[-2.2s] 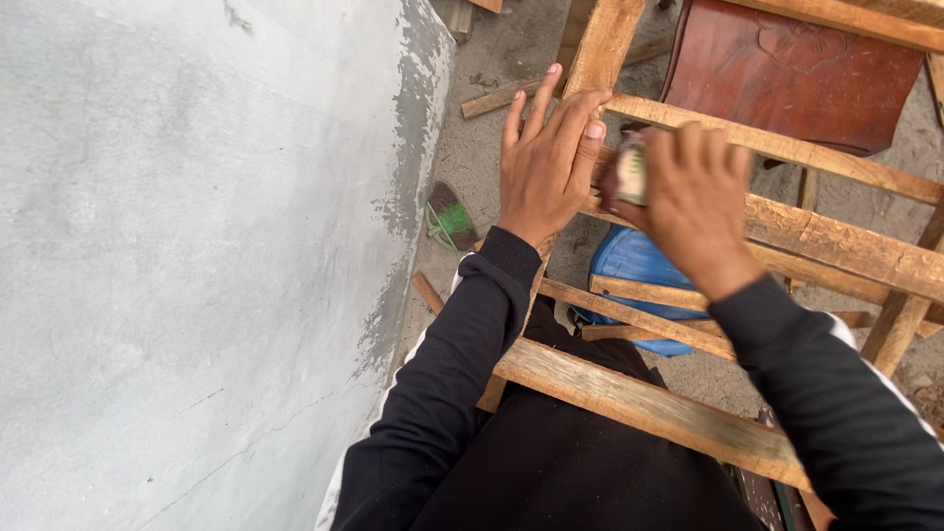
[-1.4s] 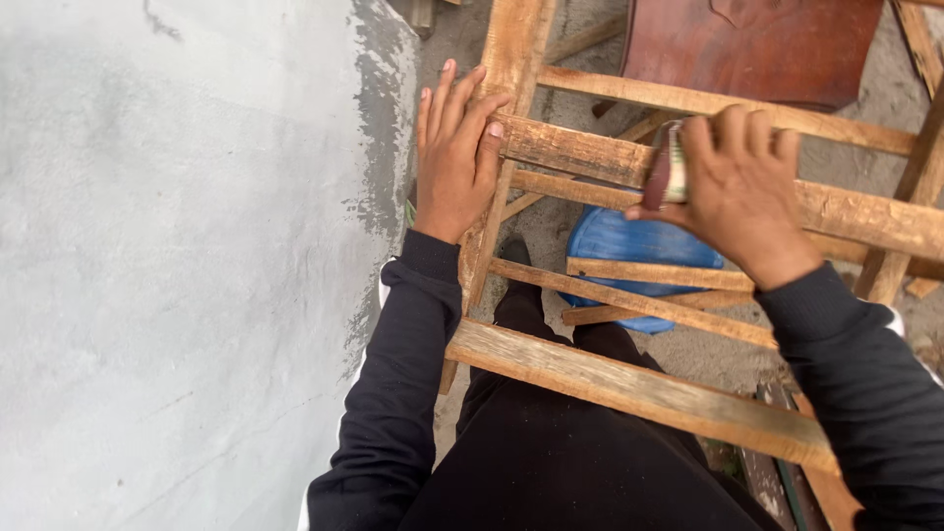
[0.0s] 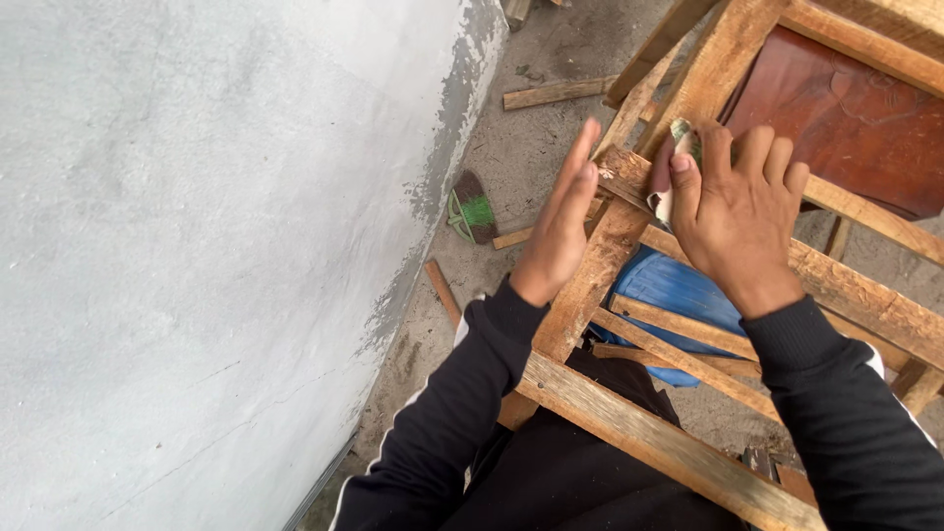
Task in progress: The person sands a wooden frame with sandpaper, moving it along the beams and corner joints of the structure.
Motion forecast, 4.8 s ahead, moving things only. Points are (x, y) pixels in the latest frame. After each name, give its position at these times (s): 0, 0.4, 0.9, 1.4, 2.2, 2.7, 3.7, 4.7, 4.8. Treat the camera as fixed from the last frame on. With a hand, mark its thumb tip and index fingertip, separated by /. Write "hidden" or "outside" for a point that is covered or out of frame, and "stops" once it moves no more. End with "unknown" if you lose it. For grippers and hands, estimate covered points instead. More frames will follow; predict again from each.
folded maroon and cream sandpaper: (671, 170) (672, 172) (630, 179) (598, 161) (631, 192) (572, 169) (575, 168) (641, 205) (625, 194)
left hand: (593, 170)/(589, 120) (640, 253)/(575, 186) (644, 271)/(587, 185) (630, 259)/(585, 171) (625, 266)/(571, 181) (619, 268)/(577, 194) (629, 264)/(591, 196) (611, 257)/(556, 179) (610, 248)/(552, 167)
right hand: (679, 151)/(695, 132) (670, 146)/(700, 157) (647, 144)/(673, 161) (593, 103)/(630, 122) (636, 122)/(645, 135) (573, 111)/(607, 142) (578, 105)/(617, 135) (653, 155)/(675, 195) (638, 135)/(661, 164)

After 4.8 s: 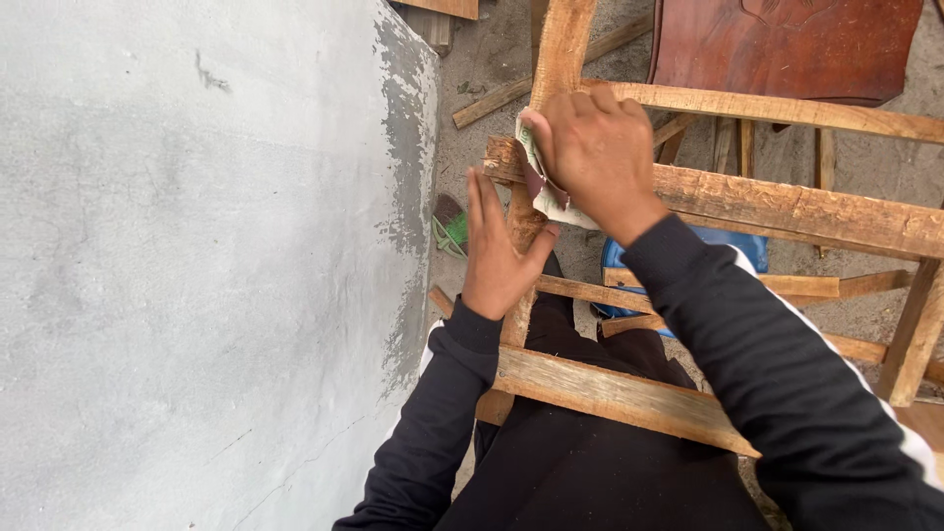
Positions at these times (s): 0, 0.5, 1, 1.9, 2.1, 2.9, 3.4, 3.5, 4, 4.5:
folded maroon and cream sandpaper: (543, 174) (647, 171) (642, 175) (704, 194) (827, 220) (685, 180) (844, 200) (834, 199) (815, 214) (844, 216)
left hand: (549, 226)/(475, 169) (592, 132)/(587, 91) (596, 126)/(595, 94) (702, 150)/(687, 122) (667, 148)/(661, 131) (599, 127)/(602, 111) (716, 154)/(704, 131) (773, 162)/(757, 132) (774, 146)/(721, 171) (774, 132)/(726, 158)
right hand: (533, 119)/(567, 138) (635, 170)/(641, 120) (629, 205)/(668, 162) (685, 225)/(746, 175) (796, 239)/(882, 190) (672, 148)/(686, 141) (856, 183)/(895, 189) (842, 192)/(879, 183) (793, 253)/(854, 200) (833, 234)/(912, 217)

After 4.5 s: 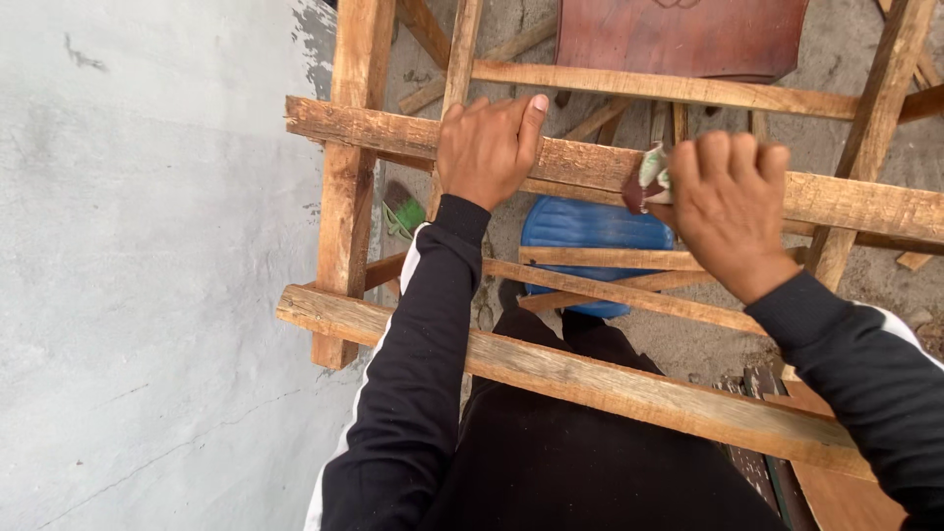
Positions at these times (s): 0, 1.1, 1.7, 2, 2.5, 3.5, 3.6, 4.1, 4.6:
folded maroon and cream sandpaper: (651, 180) (688, 176) (827, 196) (713, 195) (806, 205) (885, 216) outside outside (852, 213)
left hand: (539, 101)/(526, 129) (678, 106)/(666, 96) (667, 109)/(636, 125) (688, 116)/(654, 134) (732, 121)/(710, 114) (830, 145)/(781, 174) (846, 147)/(792, 169) (819, 124)/(776, 136) (806, 124)/(768, 134)
right hand: (647, 198)/(700, 177) (674, 217)/(743, 174) (795, 232)/(885, 192) (706, 225)/(772, 181) (785, 232)/(864, 184) (864, 246)/outside (922, 244)/outside (907, 258)/outside (821, 245)/(913, 186)

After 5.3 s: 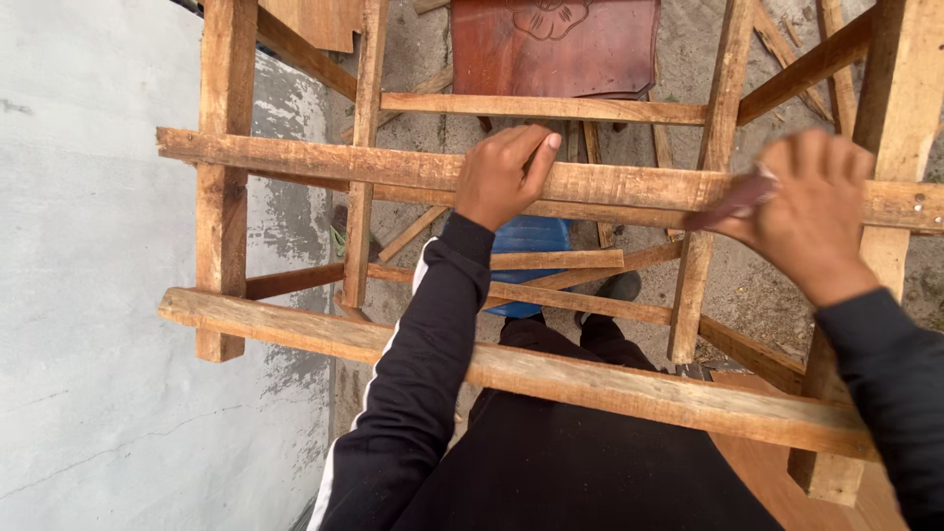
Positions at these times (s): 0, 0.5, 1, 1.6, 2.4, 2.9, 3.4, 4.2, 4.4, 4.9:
folded maroon and cream sandpaper: (737, 198) (633, 192) (599, 193) (632, 192) (775, 180) (765, 195) (823, 195) (659, 195) (796, 198) (836, 200)
left hand: (554, 136)/(548, 147) (499, 119)/(500, 130) (511, 113)/(514, 128) (510, 108)/(521, 120) (588, 138)/(573, 134) (602, 129)/(577, 149) (592, 148)/(569, 180) (585, 145)/(567, 176) stops
right hand: (686, 226)/(764, 180) (603, 220)/(666, 168) (574, 214)/(634, 166) (593, 219)/(661, 176) (738, 210)/(799, 163) (754, 207)/(760, 148) (770, 144)/(795, 164) (636, 158)/(657, 173) (738, 137)/(756, 160) (800, 127)/(824, 166)

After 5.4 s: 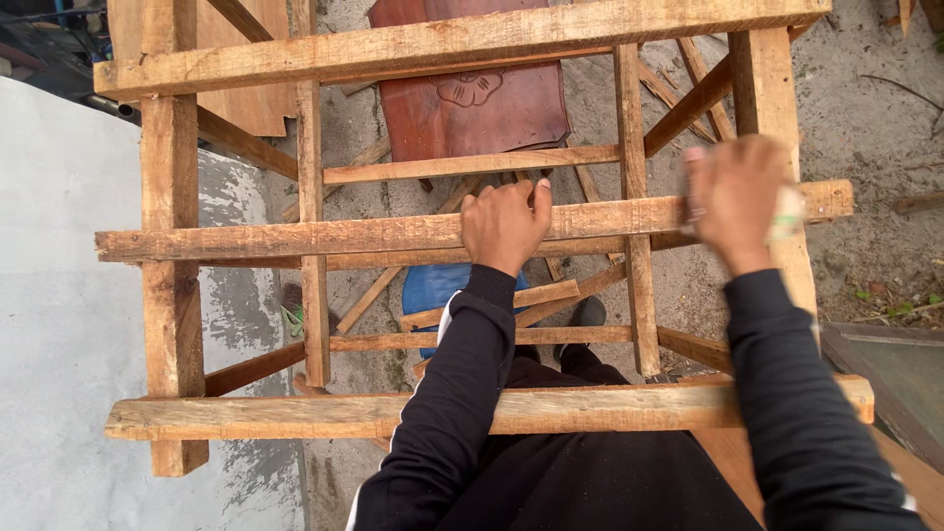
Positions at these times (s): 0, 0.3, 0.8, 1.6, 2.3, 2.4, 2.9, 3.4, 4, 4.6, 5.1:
folded maroon and cream sandpaper: (740, 204) (787, 205) (803, 184) (854, 178) (844, 173) (832, 172) (807, 191) (824, 189) (825, 195) (808, 224) (811, 242)
left hand: (540, 184)/(527, 212) (544, 185)/(529, 214) (583, 217)/(574, 188) (689, 182)/(657, 188) (678, 181)/(657, 176) (674, 180)/(652, 176) (657, 183)/(635, 174) (700, 175)/(666, 168) (753, 174)/(723, 168) (720, 202)/(688, 193) (728, 220)/(703, 191)
right hand: (697, 156)/(717, 173) (740, 167)/(760, 180) (758, 143)/(779, 157) (814, 139)/(814, 147) (812, 133)/(804, 136) (782, 145)/(793, 154) (755, 172)/(780, 176) (772, 151)/(787, 165) (768, 162)/(782, 172) (749, 227)/(763, 211) (748, 253)/(754, 235)

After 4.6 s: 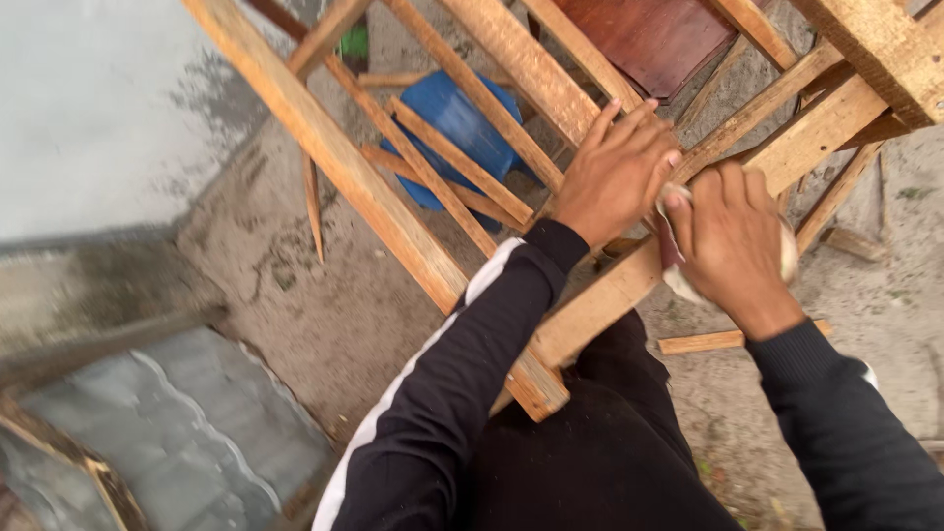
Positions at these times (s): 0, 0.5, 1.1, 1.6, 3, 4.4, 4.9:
folded maroon and cream sandpaper: (714, 245) (696, 254) (679, 301) (637, 298) (512, 296) (445, 231) (405, 275)
left hand: (678, 156)/(669, 136) (665, 178)/(679, 144) (564, 319)/(562, 285) (505, 333)/(509, 316) (472, 348)/(474, 325) (416, 308)/(418, 275) (378, 234)/(391, 202)
right hand: (672, 199)/(698, 202) (645, 216)/(667, 209) (622, 277)/(644, 274) (565, 289)/(588, 273) (464, 274)/(486, 265) (443, 242)/(438, 221) (404, 289)/(410, 263)

